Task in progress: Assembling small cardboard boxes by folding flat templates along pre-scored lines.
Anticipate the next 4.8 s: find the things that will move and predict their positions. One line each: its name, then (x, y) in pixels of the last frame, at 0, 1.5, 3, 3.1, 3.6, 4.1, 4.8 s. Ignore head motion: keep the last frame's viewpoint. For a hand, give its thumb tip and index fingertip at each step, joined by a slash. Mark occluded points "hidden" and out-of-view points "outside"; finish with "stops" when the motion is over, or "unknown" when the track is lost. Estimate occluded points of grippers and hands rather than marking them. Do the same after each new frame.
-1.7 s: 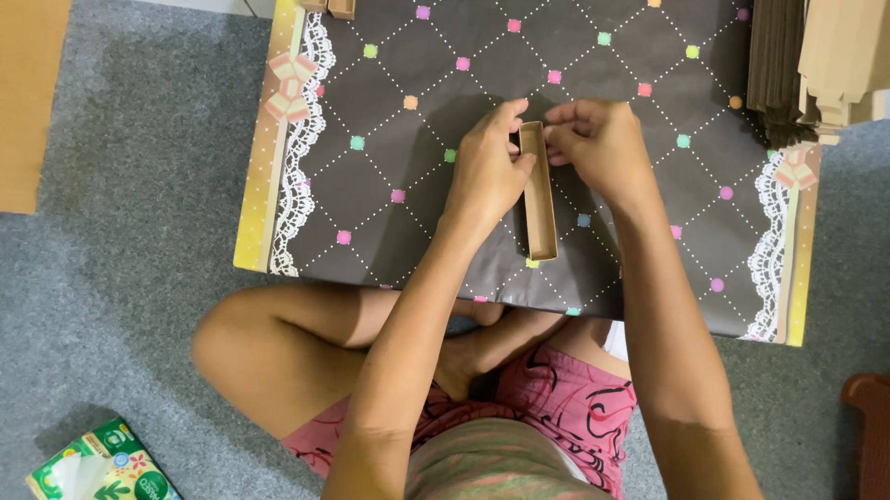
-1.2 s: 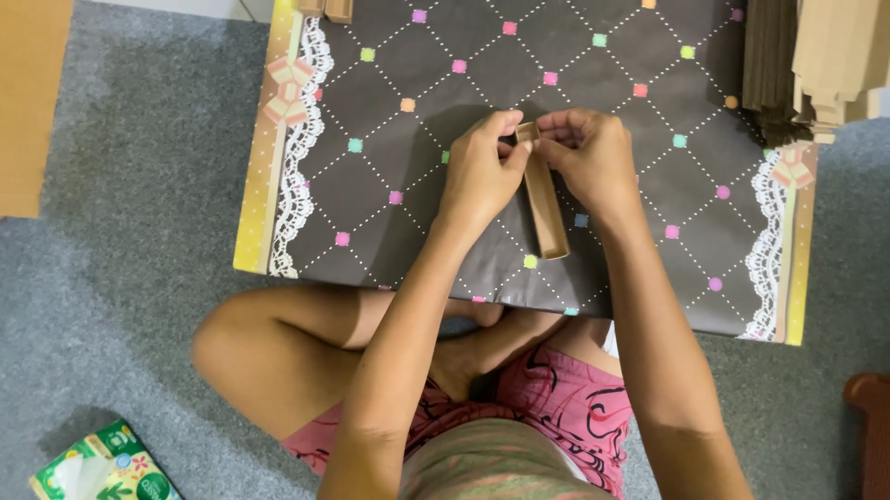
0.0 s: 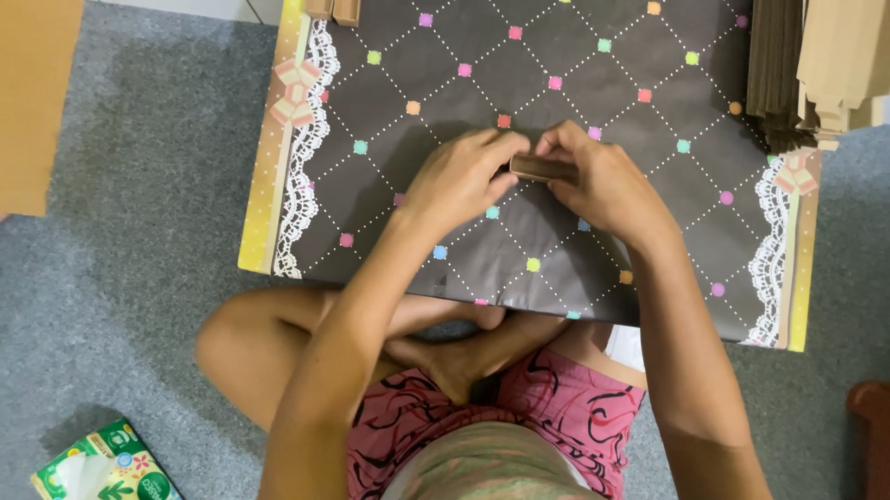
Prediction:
left hand: (510, 181)/(519, 154) (485, 176)/(496, 148) (513, 182)/(519, 181) (512, 181)/(520, 182) (530, 182)/(534, 177) stops
right hand: (557, 190)/(543, 152) (600, 198)/(617, 147) (596, 182)/(600, 174) (595, 185)/(598, 175) (575, 188)/(579, 177) (569, 185)/(573, 178) (554, 182)/(558, 174)

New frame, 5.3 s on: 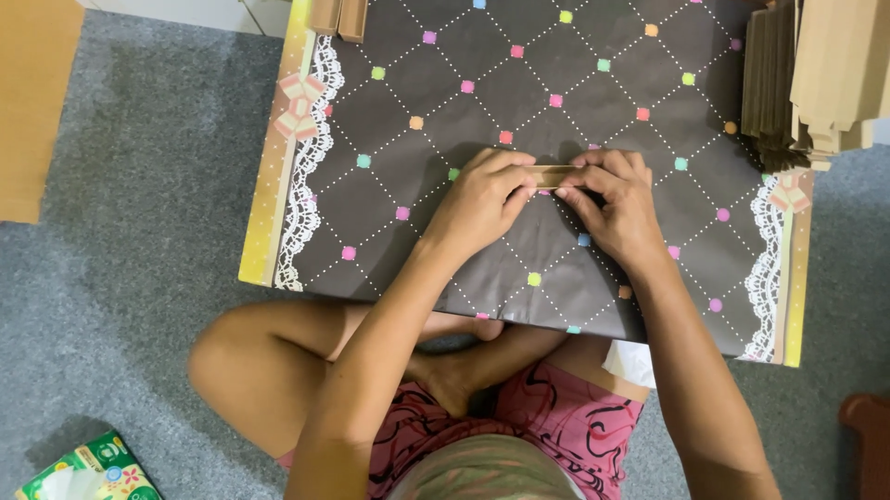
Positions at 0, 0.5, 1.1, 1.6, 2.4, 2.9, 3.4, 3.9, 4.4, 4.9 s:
left hand: (526, 189)/(527, 190) (514, 190)/(513, 193) (490, 202)/(498, 148) (494, 187)/(501, 148) (493, 189)/(501, 166) (496, 190)/(504, 181) (501, 183)/(489, 184) (494, 194)/(516, 161) (493, 195)/(492, 179) (491, 190)/(495, 181)

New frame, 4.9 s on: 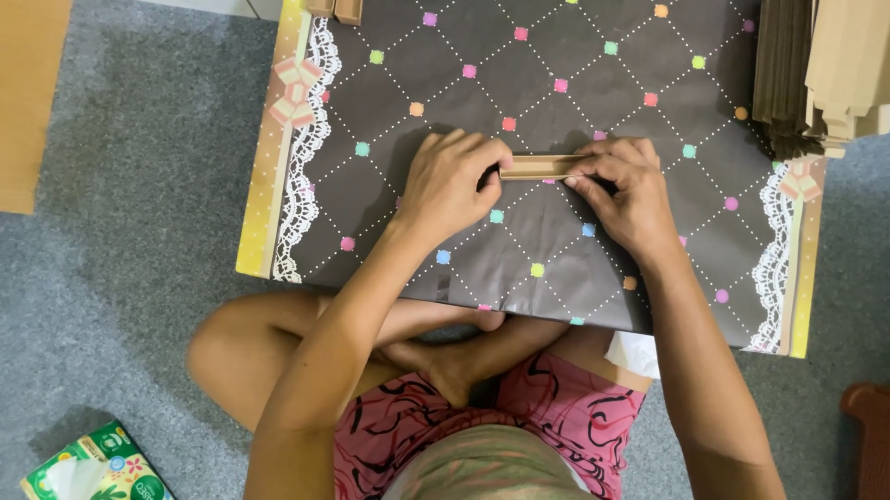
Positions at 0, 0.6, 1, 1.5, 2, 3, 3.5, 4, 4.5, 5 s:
left hand: (494, 178)/(498, 169) (494, 180)/(494, 180) (506, 183)/(514, 177) (506, 179)/(507, 177) (505, 176)/(509, 174) (505, 180)/(513, 145) (504, 156)/(511, 158) (523, 156)/(517, 164) (550, 158)/(541, 167) (588, 163)/(578, 169)
right hand: (567, 180)/(571, 175) (568, 180)/(570, 176) (567, 179)/(570, 175) (632, 162)/(623, 141) (624, 200)/(641, 156) (623, 188)/(627, 159) (620, 188)/(625, 158) (615, 192)/(621, 157) (613, 194)/(618, 161) (608, 194)/(616, 161)

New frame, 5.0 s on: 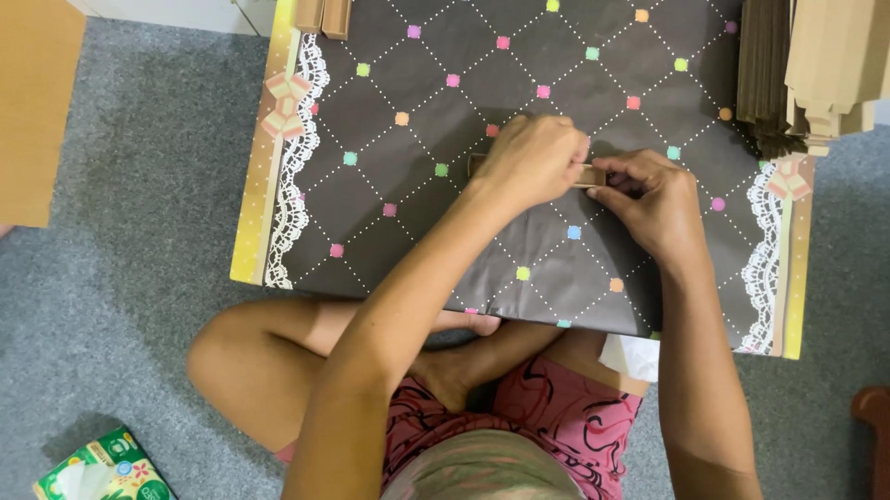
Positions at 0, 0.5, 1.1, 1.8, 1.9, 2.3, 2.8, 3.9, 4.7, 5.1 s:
left hand: (572, 165)/(563, 171) (558, 152)/(570, 147) (468, 185)/(470, 143) (466, 190)/(473, 143) (466, 188)/(478, 162) (472, 189)/(474, 189) (481, 187)/(484, 186) (522, 186)/(516, 191) stops
right hand: (593, 194)/(599, 162) (588, 196)/(595, 168) (588, 196)/(596, 165) (589, 196)/(597, 165) (588, 193)/(593, 167) (582, 193)/(586, 183) (577, 192)/(584, 180) (561, 193)/(564, 185) (554, 175)/(559, 163) (566, 170)/(567, 161)

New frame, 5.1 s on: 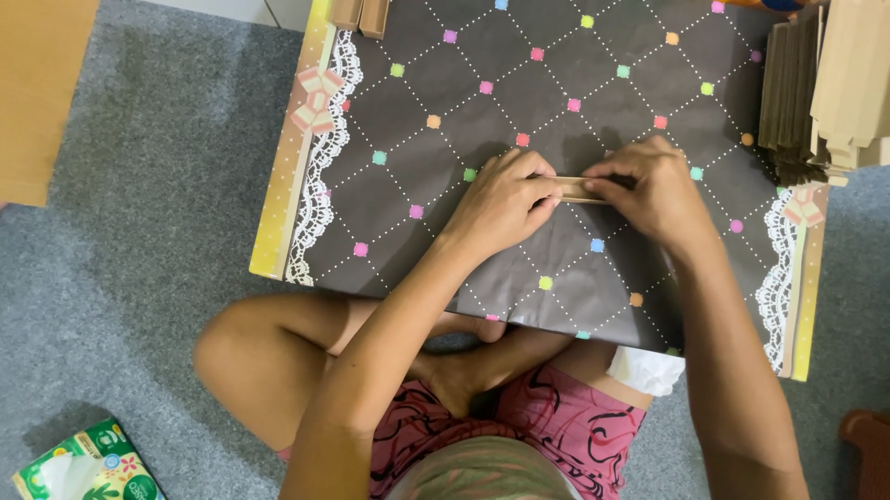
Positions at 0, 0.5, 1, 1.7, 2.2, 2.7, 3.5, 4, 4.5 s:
left hand: (551, 197)/(546, 202) (550, 200)/(547, 203) (551, 200)/(546, 205) (550, 199)/(551, 201) (550, 199)/(552, 201) (549, 200)/(552, 200) (552, 200)/(553, 199) (550, 201)/(553, 200) (528, 211)/(552, 172)
right hand: (593, 187)/(595, 177) (584, 187)/(585, 178) (589, 179)/(586, 174) (624, 212)/(627, 181) (623, 215)/(628, 177) (624, 216)/(625, 196) (633, 216)/(629, 202) (632, 215)/(618, 177) (623, 216)/(615, 184)

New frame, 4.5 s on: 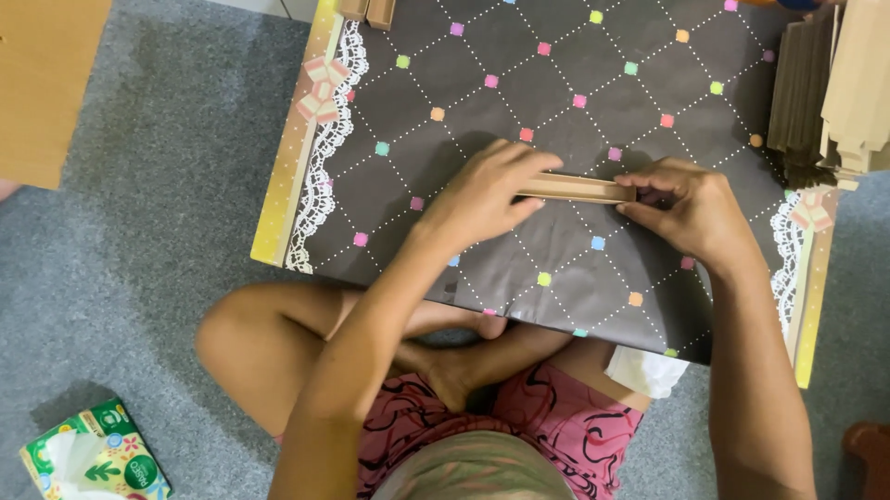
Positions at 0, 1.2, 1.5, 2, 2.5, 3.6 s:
left hand: (532, 203)/(557, 164) (495, 199)/(510, 166) (499, 193)/(505, 190) (496, 191)/(504, 185) (500, 190)/(502, 190) (495, 193)/(492, 169)

